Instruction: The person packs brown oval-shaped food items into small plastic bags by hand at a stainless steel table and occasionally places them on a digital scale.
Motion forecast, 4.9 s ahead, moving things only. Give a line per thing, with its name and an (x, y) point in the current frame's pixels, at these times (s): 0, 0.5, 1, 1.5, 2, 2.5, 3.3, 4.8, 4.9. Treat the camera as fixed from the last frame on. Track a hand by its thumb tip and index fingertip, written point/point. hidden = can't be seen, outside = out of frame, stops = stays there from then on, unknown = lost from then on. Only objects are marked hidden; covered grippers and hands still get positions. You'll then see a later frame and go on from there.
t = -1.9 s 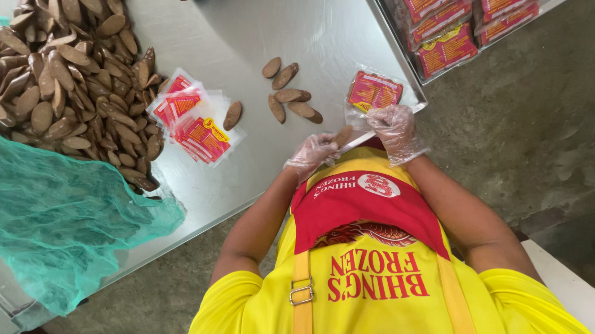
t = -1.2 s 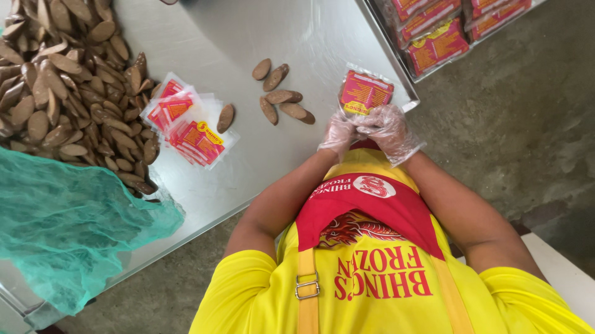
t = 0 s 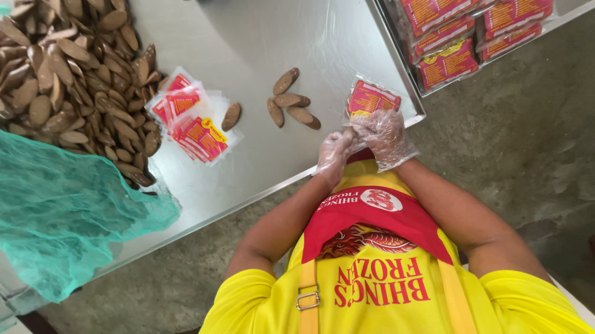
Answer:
red and yellow printed plastic bag: (373, 103) (371, 103) (376, 102) (376, 99) (377, 99) (375, 100) (378, 95) (381, 93) (382, 93)
brown oval food slice: (302, 115) (302, 115) (332, 122) (342, 137) hidden hidden hidden hidden hidden
brown oval food slice: (275, 112) (275, 112) (275, 112) (275, 112) (275, 112) (274, 109) (355, 128) hidden hidden
brown oval food slice: (285, 81) (285, 81) (285, 81) (285, 81) (285, 81) (285, 81) (285, 81) (344, 125) (360, 139)
left hand: (351, 136)/(345, 140) (330, 126)/(333, 113) (320, 132)/(333, 113) (330, 138)/(340, 138) (374, 127)/(376, 125) (301, 119)/(295, 111) (349, 138)/(353, 134) (339, 131)/(337, 133) (355, 144)/(357, 142)
right hand: (356, 126)/(358, 123) (359, 130)/(354, 122) (376, 126)/(385, 112) (376, 128)/(381, 129) (374, 134)/(377, 132) (376, 130)/(383, 125) (370, 123)/(368, 114) (366, 119)/(365, 113) (364, 122)/(363, 114)

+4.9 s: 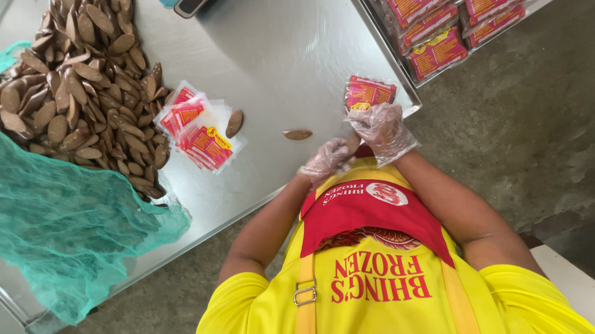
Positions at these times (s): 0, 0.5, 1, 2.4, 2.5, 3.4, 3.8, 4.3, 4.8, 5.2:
brown oval food slice: (297, 135) (297, 135) (297, 135) (297, 135) (297, 135) (304, 137) (323, 144) (350, 130) hidden hidden
left hand: (348, 148)/(350, 146) (356, 124)/(357, 116) (351, 119)/(355, 113) (352, 122)/(356, 115) (354, 119)/(357, 111) (304, 146)/(305, 132) (331, 147)/(330, 137) (362, 140)/(367, 136) (366, 129)/(369, 126) (374, 120)/(379, 118)
right hand: (353, 125)/(352, 117) (348, 126)/(346, 122) (349, 116)/(353, 105) (350, 121)/(344, 119) (349, 122)/(343, 120) (367, 129)/(373, 96) (369, 133)/(369, 130) (369, 138)/(371, 134) (369, 137)/(370, 134) (368, 142)/(368, 137)

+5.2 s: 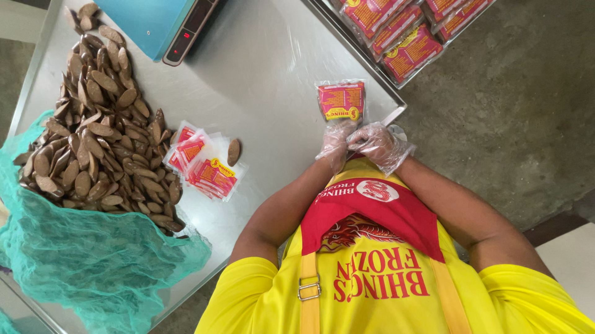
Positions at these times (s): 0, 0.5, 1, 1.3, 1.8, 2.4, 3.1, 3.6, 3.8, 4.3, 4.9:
red and yellow printed plastic bag: (341, 103) (343, 104) (351, 102) (354, 102) (349, 104) (349, 118) (336, 101) (317, 123) (322, 122) (320, 130) (312, 131)
left hand: (354, 125)/(360, 123) (344, 134)/(343, 110) (352, 122)/(357, 110) (356, 115)/(361, 105) (327, 137)/(339, 113) (350, 128)/(338, 104) (298, 111)/(284, 89) (294, 99)/(315, 104) (291, 101)/(312, 103) (305, 128)/(293, 102) (285, 117)/(304, 117)
right hand: (350, 147)/(350, 143) (359, 132)/(363, 130) (362, 132)/(365, 133) (363, 134)/(366, 134) (361, 125)/(365, 127) (358, 104)/(350, 104) (349, 78)/(327, 81) (339, 96)/(322, 111) (319, 102)/(324, 100) (325, 106)/(330, 101) (311, 114)/(318, 109)

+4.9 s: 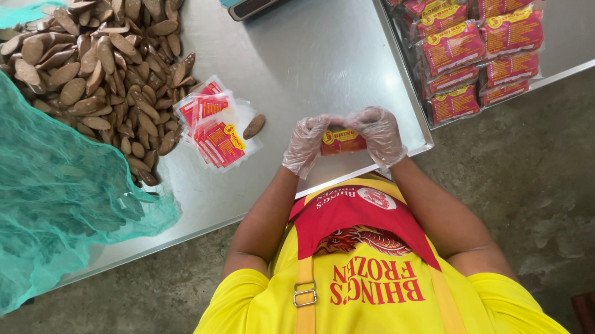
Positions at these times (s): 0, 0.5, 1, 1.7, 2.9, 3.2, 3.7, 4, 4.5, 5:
red and yellow printed plastic bag: (343, 139) (349, 135) (353, 137) (356, 137) (350, 136) (353, 142) (371, 143) (389, 124) (403, 94) outside
left hand: (327, 117)/(340, 124) (333, 114)/(328, 107) (343, 119)/(346, 119) (341, 124)/(338, 102) (339, 157)/(339, 152) (344, 139)/(342, 142) (362, 144)/(370, 128) (378, 126)/(382, 116) (392, 86)/(393, 69) outside
right hand: (348, 124)/(355, 122) (364, 113)/(370, 111) (368, 116)/(373, 113) (373, 116)/(379, 112) (356, 150)/(359, 157) (364, 149)/(364, 152) (380, 135)/(377, 127) (400, 115)/(410, 103) (418, 90)/(430, 70) outside

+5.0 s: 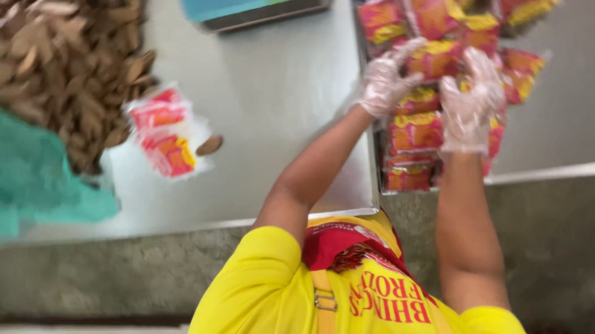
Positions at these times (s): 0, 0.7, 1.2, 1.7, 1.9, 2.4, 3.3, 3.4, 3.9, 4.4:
handful of brown oval food slices: hidden hidden hidden outside (106, 2) (126, 25) (236, 42) (251, 28) outside outside
left hand: (422, 70)/(423, 35) (206, 151)/(198, 145) (143, 126)/(131, 120) (124, 128)/(121, 123) (84, 110)/(75, 103) (56, 59)/(32, 46) outside outside outside (142, 25)/(143, 20)
right hand: (458, 78)/(469, 55) (300, 153)/(298, 145) (183, 100)/(179, 76) (106, 22)/outside (115, 20)/outside (119, 36)/(115, 6) (241, 24)/(228, 16) (259, 7)/outside outside (341, 54)/(344, 49)

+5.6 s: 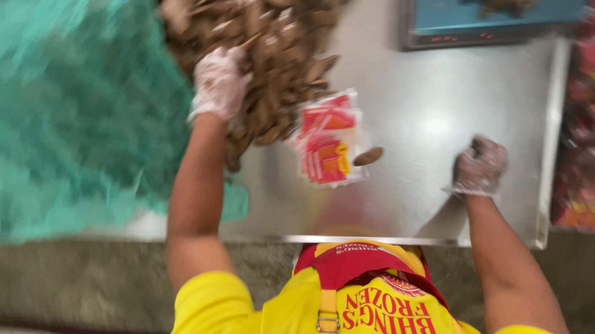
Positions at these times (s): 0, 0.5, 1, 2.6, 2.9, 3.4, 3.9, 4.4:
brown oval food slice: (236, 56) (300, 18) hidden hidden hidden hidden hidden hidden
left hand: (248, 77)/(241, 57) (313, 28)/(304, 27) outside (303, 68)/(302, 59) (396, 26)/(392, 28) (315, 56)/(308, 36) (260, 48)/(256, 39) (256, 42)/(257, 34)
right hand: (474, 155)/(473, 143) (461, 148)/(467, 136) (466, 145)/(470, 134) (481, 146)/(479, 139) (479, 145)/(478, 138) (475, 151)/(475, 145) (474, 149)/(474, 142) (471, 148)/(471, 143)

